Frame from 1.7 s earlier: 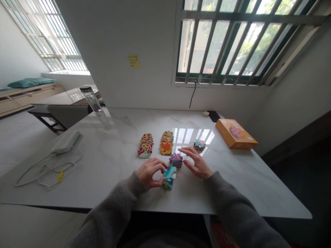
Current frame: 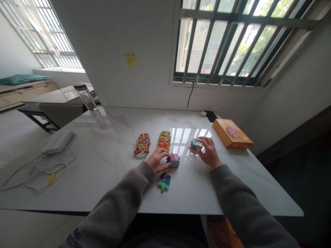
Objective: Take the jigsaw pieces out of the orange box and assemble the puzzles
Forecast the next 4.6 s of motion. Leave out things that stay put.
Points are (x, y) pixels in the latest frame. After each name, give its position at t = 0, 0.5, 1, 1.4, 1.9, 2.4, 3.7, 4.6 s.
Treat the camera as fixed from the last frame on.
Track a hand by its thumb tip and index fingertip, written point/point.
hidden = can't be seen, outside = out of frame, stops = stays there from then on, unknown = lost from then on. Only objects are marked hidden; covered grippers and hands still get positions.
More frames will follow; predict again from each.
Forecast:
dark blue and green jigsaw piece: (164, 182) (164, 182) (164, 182) (166, 173) (176, 160) (174, 157) stops
left hand: (171, 163)/(170, 159) (170, 163)/(171, 157) (160, 188)/(164, 180) (162, 177)/(164, 171) (173, 164)/(174, 161) (175, 162)/(175, 153) (170, 163)/(170, 157) (170, 165)/(172, 159)
right hand: (197, 147)/(195, 142) (177, 163)/(174, 159) (178, 163)/(173, 159) (178, 164)/(173, 159) (181, 154)/(179, 149) (179, 153)/(178, 150) (177, 163)/(174, 159) (177, 163)/(174, 159)

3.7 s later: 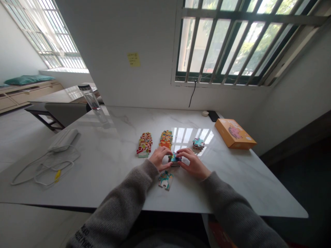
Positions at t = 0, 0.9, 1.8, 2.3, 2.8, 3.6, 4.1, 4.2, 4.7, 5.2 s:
white and teal jigsaw piece: (165, 180) (165, 180) (165, 180) (165, 180) (176, 162) (175, 153) (175, 156) stops
left hand: (171, 162)/(172, 156) (172, 164)/(173, 158) (169, 162)/(168, 157) (159, 187)/(165, 181) (170, 165)/(175, 163) (171, 159)/(173, 153) (172, 161)/(173, 157) (172, 161)/(173, 158) (169, 163)/(170, 161) (162, 181)/(167, 178)
right hand: (179, 162)/(176, 158) (178, 162)/(175, 158) (179, 162)/(176, 156) (183, 156)/(181, 149) (181, 155)/(180, 155) (181, 156)/(180, 150) (180, 160)/(176, 155) (180, 161)/(176, 156) (180, 161)/(177, 158) (184, 159)/(179, 154)

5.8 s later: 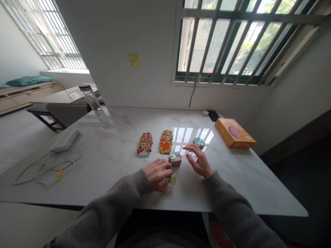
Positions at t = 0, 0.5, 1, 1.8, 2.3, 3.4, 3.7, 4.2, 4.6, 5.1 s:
tall stack of jigsaw pieces: (175, 162) (175, 162) (175, 162) (175, 162) (175, 160) (163, 168) stops
yellow and teal patterned jigsaw piece: (171, 176) (177, 159) (178, 152) (176, 156) (175, 156) (163, 165) stops
left hand: (167, 181)/(169, 177) (175, 161)/(176, 161) (177, 159)/(177, 153) (173, 161)/(173, 157) (175, 167)/(175, 149) (160, 174)/(166, 157) (161, 174)/(160, 149) (161, 145)/(162, 142) (142, 157)/(144, 149) (141, 156)/(141, 152)
right hand: (187, 154)/(183, 149) (181, 156)/(180, 153) (181, 152)/(183, 154) (180, 160)/(177, 157) (178, 167)/(177, 149) (175, 178)/(176, 149) (179, 161)/(176, 148) (168, 152)/(169, 143) (169, 153)/(169, 143) (171, 153)/(170, 142)

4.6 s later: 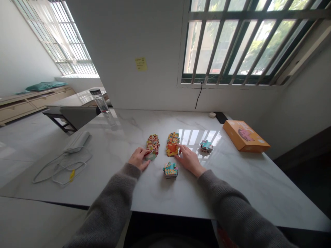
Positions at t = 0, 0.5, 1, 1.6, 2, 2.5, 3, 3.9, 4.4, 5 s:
pale green jigsaw piece with red edge: (151, 156) (150, 156) (162, 156) (171, 165) (171, 168) stops
red jigsaw piece with white letters: hidden hidden hidden (150, 154) (150, 154) (151, 153) (152, 153) (187, 159) (187, 159) (173, 164)
left hand: (149, 159)/(151, 152) (148, 158)/(148, 154) (161, 152)/(159, 149) (169, 170)/(171, 161) (167, 174)/(168, 170) (149, 156)/(155, 144) (151, 156)/(156, 148) (160, 146)/(162, 145) (164, 152)/(165, 150) (166, 156)/(166, 157)
right hand: (176, 156)/(176, 145) (178, 156)/(177, 144) (181, 152)/(177, 146) (174, 157)/(176, 159) (178, 154)/(177, 152) (181, 153)/(179, 150) (181, 152)/(179, 150) (187, 155)/(188, 154) (190, 163)/(188, 160) (180, 169)/(176, 162)

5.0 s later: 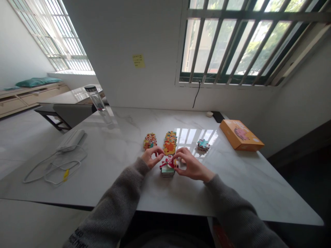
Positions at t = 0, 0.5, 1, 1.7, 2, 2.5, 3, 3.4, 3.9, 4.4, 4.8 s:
yellow and multicolored jigsaw piece: hidden hidden hidden (185, 157) (186, 157) (200, 141) (204, 143) stops
pink jigsaw piece: hidden hidden hidden hidden hidden (186, 157) (186, 157) (186, 158) (175, 160) (168, 165) (168, 165)
left hand: (164, 154)/(163, 155) (163, 175)/(163, 158) (166, 175)/(164, 153) (167, 175)/(168, 157) (168, 175)/(168, 156) (167, 173)/(168, 155) (166, 172)/(167, 154) (166, 172)/(167, 155) (167, 172)/(166, 157) (167, 172)/(167, 167) (164, 152)/(165, 152)
right hand: (177, 168)/(173, 160) (173, 169)/(168, 162) (172, 170)/(169, 163) (180, 163)/(177, 154) (189, 163)/(188, 160) (201, 145)/(200, 141) (201, 148)/(199, 144) (189, 164)/(186, 161) (181, 166)/(176, 158) (181, 161)/(176, 155) (188, 161)/(185, 159)

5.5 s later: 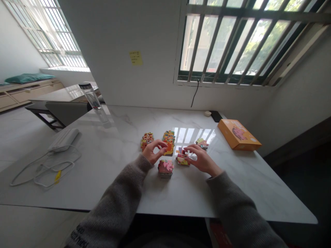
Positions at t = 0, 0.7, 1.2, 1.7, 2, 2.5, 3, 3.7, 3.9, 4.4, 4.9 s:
tall stack of jigsaw pieces: (165, 171) (165, 171) (165, 171) (165, 171) (166, 169) (166, 167) (165, 164) (162, 162) (162, 163) (158, 160) (153, 158)
purple, red and white jigsaw piece: (182, 153) (166, 162) (165, 166) (166, 165) (166, 164) (166, 162) (165, 159) (162, 158) (162, 158) (158, 155) (153, 153)
left hand: (166, 148)/(167, 147) (165, 169)/(164, 162) (166, 174)/(166, 166) (167, 177)/(165, 151) unknown
right hand: (186, 158)/(183, 150) (179, 161)/(174, 154) (182, 159)/(176, 155) (185, 166)/(182, 159) (181, 165)/(176, 156) (178, 171)/(173, 155) (177, 172)/(173, 153) (176, 176)/(169, 163) (174, 182)/(166, 177) (166, 179)/(157, 170) (174, 165)/(168, 162)

